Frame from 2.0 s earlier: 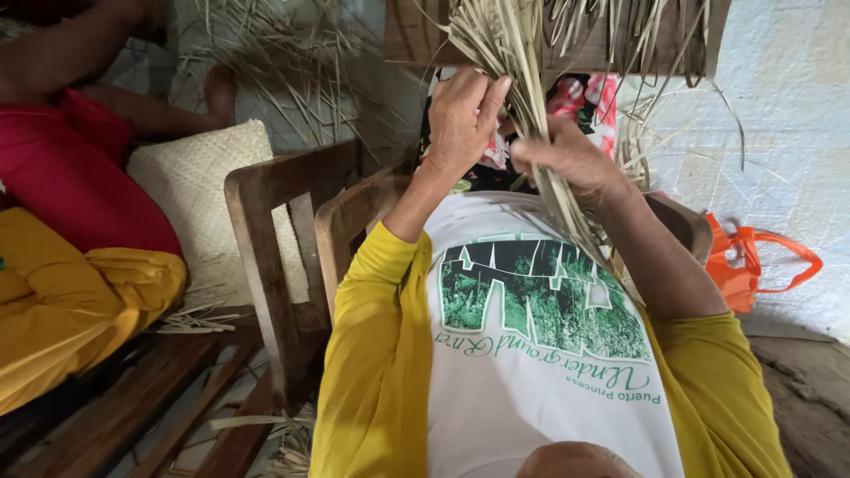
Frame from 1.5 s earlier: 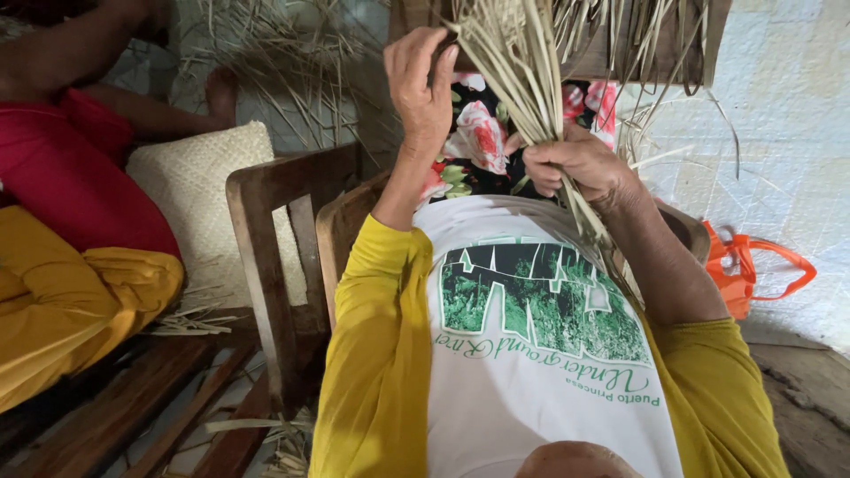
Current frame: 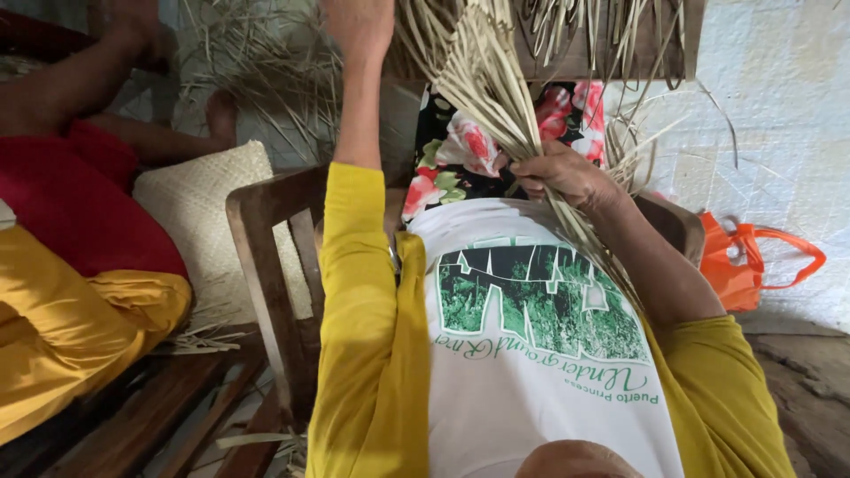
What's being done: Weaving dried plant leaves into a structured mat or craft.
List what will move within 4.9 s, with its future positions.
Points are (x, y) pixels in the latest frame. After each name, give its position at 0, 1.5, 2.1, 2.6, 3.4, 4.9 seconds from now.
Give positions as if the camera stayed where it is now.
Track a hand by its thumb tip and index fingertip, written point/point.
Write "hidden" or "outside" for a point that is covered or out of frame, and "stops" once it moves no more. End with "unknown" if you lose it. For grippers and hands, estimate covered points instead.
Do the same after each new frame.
partly woven dried leaf craft with long loose strips: (481, 60) (490, 80) (492, 63) (498, 61) (501, 63) (498, 70)
right hand: (515, 167)/(498, 171) (574, 183)/(594, 117) (524, 46)/(507, 10) (515, 26)/(524, 36) unknown

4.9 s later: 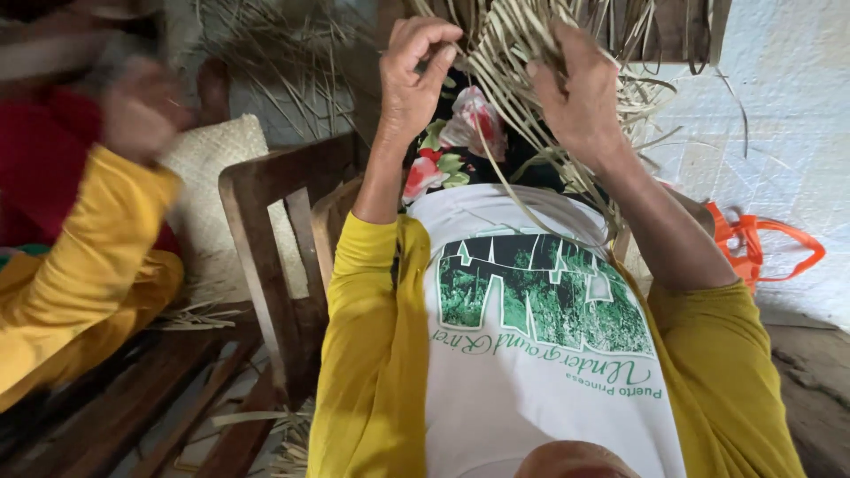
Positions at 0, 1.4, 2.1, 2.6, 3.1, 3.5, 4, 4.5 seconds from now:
partly woven dried leaf craft with long loose strips: (515, 50) (527, 34) (536, 31) (544, 28) (535, 25) (539, 27) (534, 27) (534, 22)
left hand: (449, 52)/(456, 35) (468, 56)/(468, 60) (481, 25)/(489, 24) (501, 32)/(497, 32) (496, 44)/(486, 45) (498, 38)/(495, 36) (497, 41)/(486, 43) (491, 34)/(484, 43)
right hand: (539, 59)/(541, 37) (544, 59)/(542, 56) (527, 68)/(525, 74) (518, 54)/(527, 73) (539, 54)/(520, 55) (515, 69)/(521, 76) (521, 34)/(497, 15) (521, 26)/(507, 38)

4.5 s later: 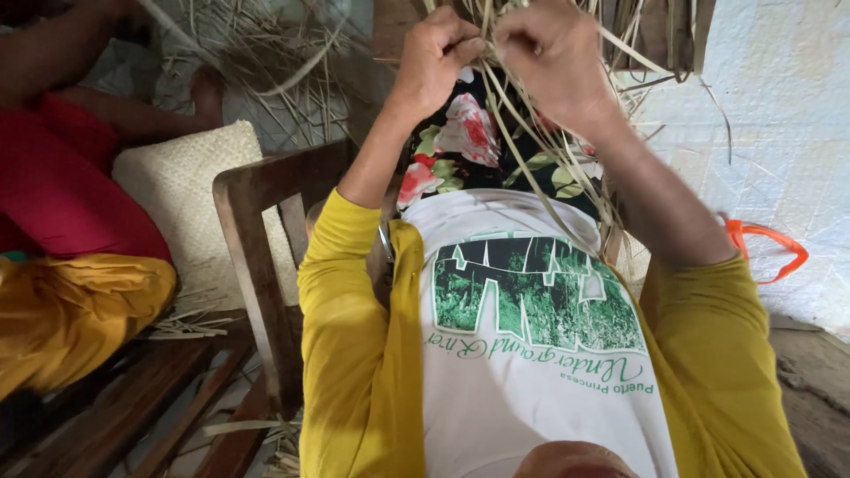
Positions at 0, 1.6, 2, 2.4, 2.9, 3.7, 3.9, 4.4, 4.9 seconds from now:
partly woven dried leaf craft with long loose strips: (525, 29) (531, 27) (533, 32) (529, 30) (532, 30) (528, 27) (534, 29) (544, 29) (543, 31)
left hand: (483, 41)/(477, 49) (483, 28)/(478, 56) (506, 100)/(502, 116) (479, 31)/(468, 37) (475, 34)/(469, 43) (482, 13)/(467, 13) (490, 29)/(482, 34) (486, 32)/(482, 41) (488, 40)/(493, 29)
right hand: (512, 33)/(499, 44) (492, 47)/(504, 38) (503, 52)/(512, 59) (495, 51)/(508, 58) (497, 63)/(512, 66) (496, 21)/(492, 27) (495, 17)/(493, 25) (497, 48)/(492, 58) (507, 59)/(525, 77)

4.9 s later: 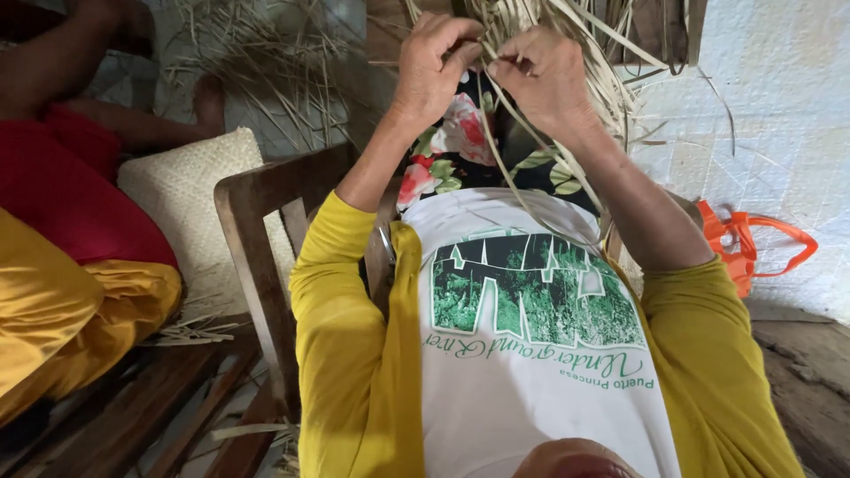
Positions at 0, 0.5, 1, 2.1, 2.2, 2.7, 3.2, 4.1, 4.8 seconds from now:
left hand: (477, 43)/(482, 32) (472, 43)/(466, 58) (476, 40)/(465, 57) (441, 18)/(437, 39) (447, 33)/(443, 44) (464, 46)/(461, 36) (456, 72)/(418, 80) (461, 98)/(449, 107) (487, 117)/(481, 107)
right hand: (497, 62)/(515, 79) (506, 55)/(482, 46) unknown

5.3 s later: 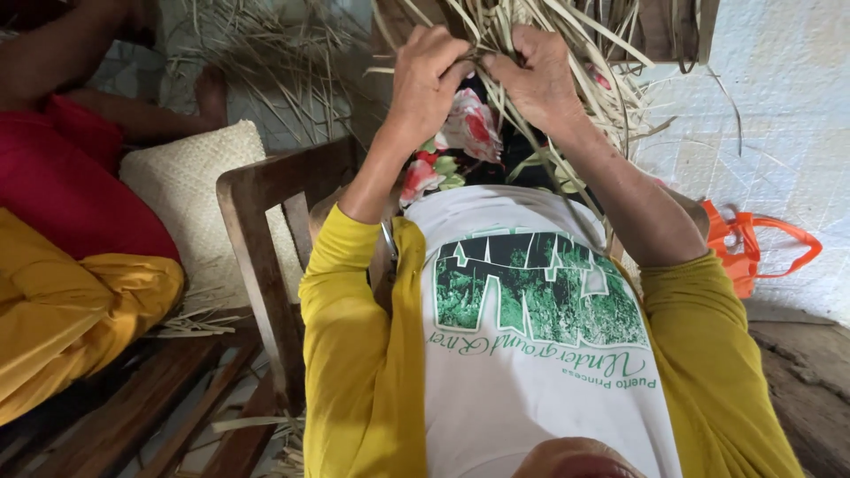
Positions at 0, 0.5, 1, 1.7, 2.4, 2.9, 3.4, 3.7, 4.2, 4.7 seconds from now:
partly woven dried leaf craft with long loose strips: (529, 35) (528, 32) (532, 42) (531, 40) (533, 19) (534, 20) (547, 34) (542, 34) (543, 29) (539, 36)
left hand: (473, 60)/(465, 59) (470, 50)/(466, 44) (463, 50)/(457, 36) (468, 47)/(471, 32) (482, 27)/(480, 24) (481, 35)/(476, 29) (476, 41)/(487, 35) (458, 29)/(465, 39) (487, 49)/(471, 36) (467, 44)/(470, 50)
right hand: (490, 52)/(520, 69) (494, 57)/(517, 61) (502, 101)/(531, 102) (607, 82)/(603, 83) (504, 45)/(502, 41) (497, 29)/(487, 19) (445, 76)/(435, 63) (487, 64)/(473, 50) (512, 40)/(520, 38) (516, 53)/(506, 60)

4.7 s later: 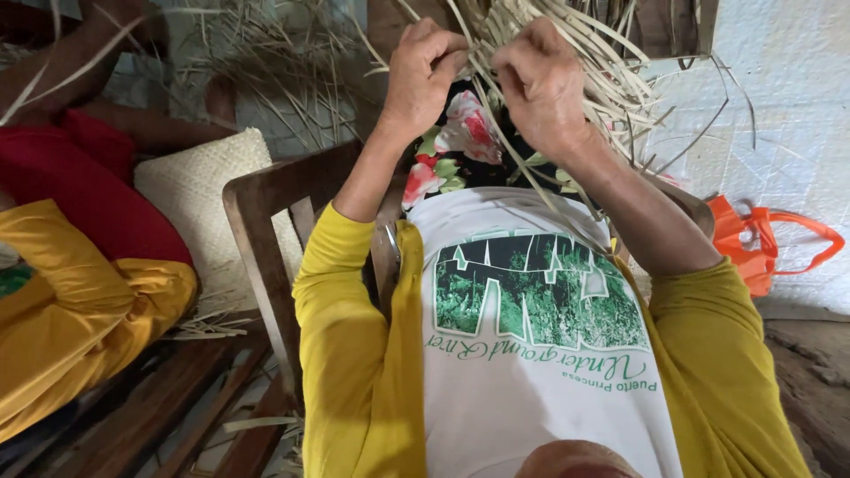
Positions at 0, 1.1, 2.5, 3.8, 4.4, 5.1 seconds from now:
left hand: (462, 51)/(466, 56) (460, 51)/(455, 62) (472, 50)/(474, 50) (475, 40)/(450, 57) (481, 43)/(473, 32) (483, 28)/(464, 53)
right hand: (511, 58)/(501, 66) (492, 34)/(476, 25) (494, 81)/(499, 93) (500, 80)/(491, 98) (489, 40)/(474, 35) (462, 85)/(461, 76)

